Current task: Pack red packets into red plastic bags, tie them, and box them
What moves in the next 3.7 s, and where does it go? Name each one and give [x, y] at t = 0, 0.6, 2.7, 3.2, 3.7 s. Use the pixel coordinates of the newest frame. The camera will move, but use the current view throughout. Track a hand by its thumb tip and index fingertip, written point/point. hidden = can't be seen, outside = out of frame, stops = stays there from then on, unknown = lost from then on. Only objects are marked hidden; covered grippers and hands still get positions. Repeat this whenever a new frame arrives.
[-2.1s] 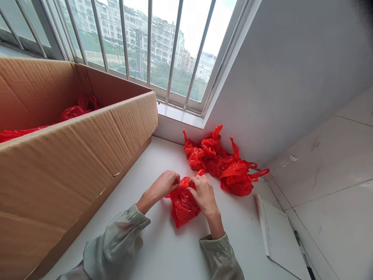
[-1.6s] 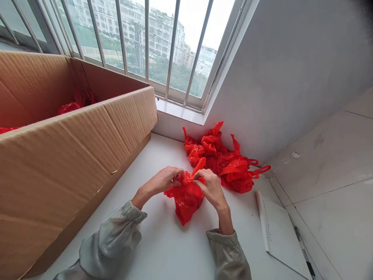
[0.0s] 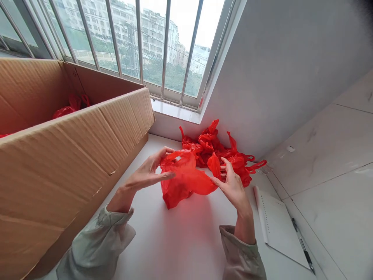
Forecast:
red plastic bag: [184, 180] [187, 192] [188, 178] [184, 188] [185, 188]
left hand: [177, 172]/[178, 159] [169, 197]/[176, 210] [171, 185]/[183, 184] [168, 188]/[167, 200] [177, 183]/[178, 185]
right hand: [212, 175]/[221, 158] [197, 189]/[196, 182] [197, 189]/[192, 188] [196, 185]/[195, 187] [194, 179]/[190, 186]

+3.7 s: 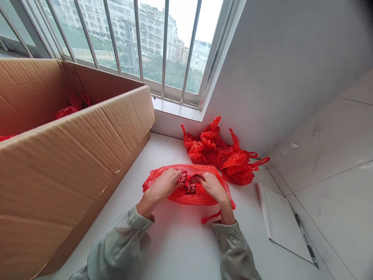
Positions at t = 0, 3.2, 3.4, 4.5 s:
red packet with round logo: hidden [187, 183] [190, 184] [194, 175]
left hand: [180, 181]/[181, 182] [180, 181]/[184, 180] [180, 181]/[183, 185] [193, 181]/[191, 179]

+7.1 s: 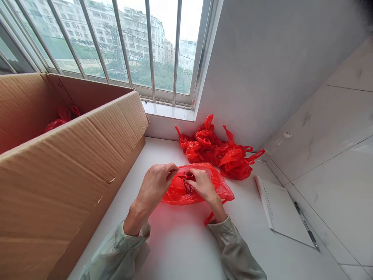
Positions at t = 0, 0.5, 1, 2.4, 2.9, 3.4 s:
dark red packet with white lettering: hidden [189, 182] [187, 181] [194, 172] [194, 184] [190, 190]
left hand: [172, 172]/[178, 177] [176, 180]/[174, 189] [177, 184]/[179, 189] [191, 176]/[191, 180] [162, 177]/[161, 162] [149, 194]/[154, 183]
right hand: [188, 180]/[185, 178] [191, 189]/[192, 184] [193, 190]/[190, 182] [200, 168]/[200, 171] [195, 174]/[192, 178] [211, 172]/[211, 161]

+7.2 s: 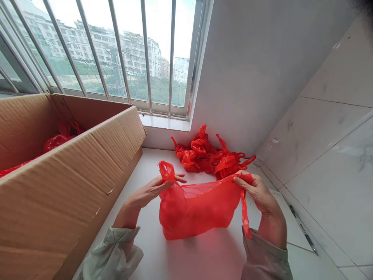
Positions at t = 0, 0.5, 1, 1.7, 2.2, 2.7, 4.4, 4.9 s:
red plastic bag: [195, 208] [192, 195] [190, 204] [189, 198] [183, 196] [186, 197] [180, 215] [179, 226]
left hand: [174, 180]/[183, 180] [157, 167]/[164, 174] [189, 186]/[180, 176] [165, 167]/[177, 176] [159, 158]/[164, 165] [159, 160]/[163, 170] [197, 203]/[191, 211] [192, 188]/[197, 195]
right hand: [234, 178]/[233, 184] [226, 176]/[226, 180] [220, 178]/[220, 179] [234, 172]/[232, 170] [220, 193]/[216, 178] [254, 166]/[247, 175] [181, 198]/[177, 186] [199, 180]/[200, 181]

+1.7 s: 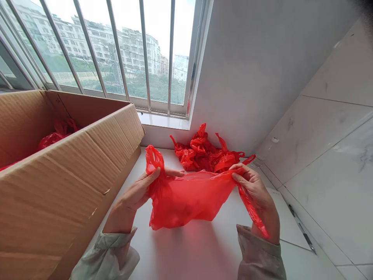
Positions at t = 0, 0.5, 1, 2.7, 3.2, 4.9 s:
red plastic bag: [188, 198] [182, 196] [185, 197] [178, 216] [178, 226] [171, 215]
left hand: [164, 167]/[176, 176] [157, 157]/[162, 165] [157, 160]/[161, 170] [196, 203]/[190, 211] [190, 187]/[196, 195] unknown
right hand: [234, 172]/[232, 169] [219, 193]/[215, 177] [254, 166]/[247, 175] [180, 199]/[176, 186] [198, 180]/[199, 180] [181, 179]/[175, 168]

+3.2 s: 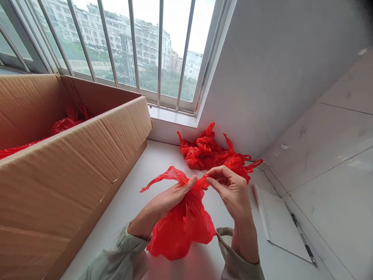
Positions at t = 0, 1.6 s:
red plastic bag: [182, 222] [175, 209]
right hand: [206, 178]/[206, 179] [188, 176]/[181, 164]

